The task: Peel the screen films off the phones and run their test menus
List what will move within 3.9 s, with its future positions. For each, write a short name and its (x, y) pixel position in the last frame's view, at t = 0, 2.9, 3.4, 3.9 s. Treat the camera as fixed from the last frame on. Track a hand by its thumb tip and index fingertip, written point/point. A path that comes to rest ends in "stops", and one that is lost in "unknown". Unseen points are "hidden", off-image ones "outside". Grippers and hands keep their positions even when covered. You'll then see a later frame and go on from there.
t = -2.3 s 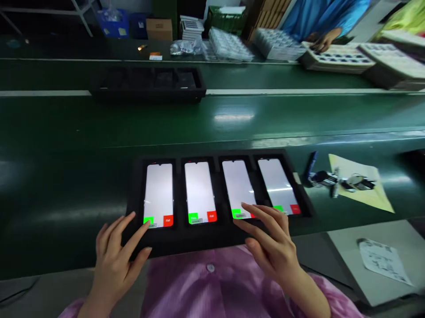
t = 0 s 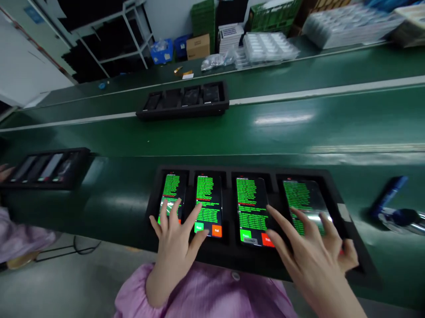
left hand: (198, 229)/(200, 208) (164, 225)/(157, 210) unknown

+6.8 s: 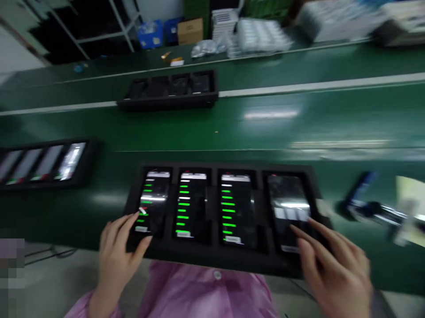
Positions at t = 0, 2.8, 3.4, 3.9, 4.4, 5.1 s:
left hand: (145, 233)/(138, 214) (191, 234)/(185, 209) (185, 242)/(185, 221) (188, 239)/(186, 219) (189, 239)/(187, 219) unknown

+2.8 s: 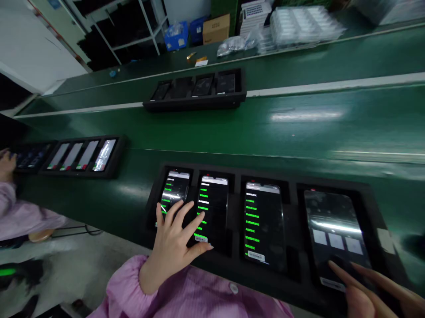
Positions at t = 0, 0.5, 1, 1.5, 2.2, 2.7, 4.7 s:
left hand: (208, 242)/(203, 215) (201, 249)/(202, 227) (204, 247)/(204, 225) (205, 247)/(205, 225) unknown

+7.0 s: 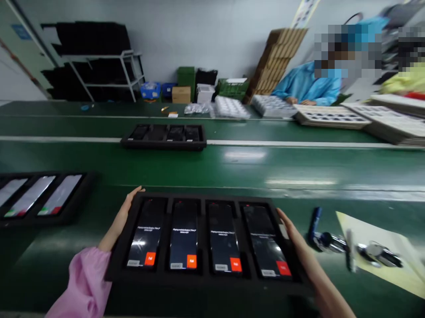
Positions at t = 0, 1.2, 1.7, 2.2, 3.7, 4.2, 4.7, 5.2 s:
black foam tray with four phones: (205, 240) (226, 212) (222, 212) (198, 231) (201, 234) stops
right hand: (285, 220)/(273, 205) (255, 182)/(248, 184) (253, 185)/(248, 185) (278, 198)/(271, 195) (225, 277)/(218, 259) (247, 255)/(234, 249) (247, 257)/(232, 242) (268, 262)/(249, 244)

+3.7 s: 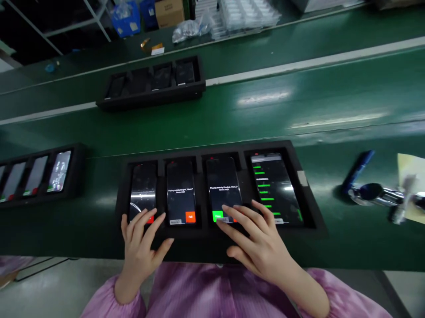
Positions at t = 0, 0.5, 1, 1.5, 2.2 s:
left hand: (166, 232)/(164, 216) (167, 238)/(168, 221) (146, 242)/(139, 216) (129, 240)/(124, 222) (157, 216)/(150, 197)
right hand: (226, 245)/(220, 223) (253, 220)/(238, 214) (255, 222)/(235, 211) (282, 227)/(257, 213) (279, 191)/(272, 181)

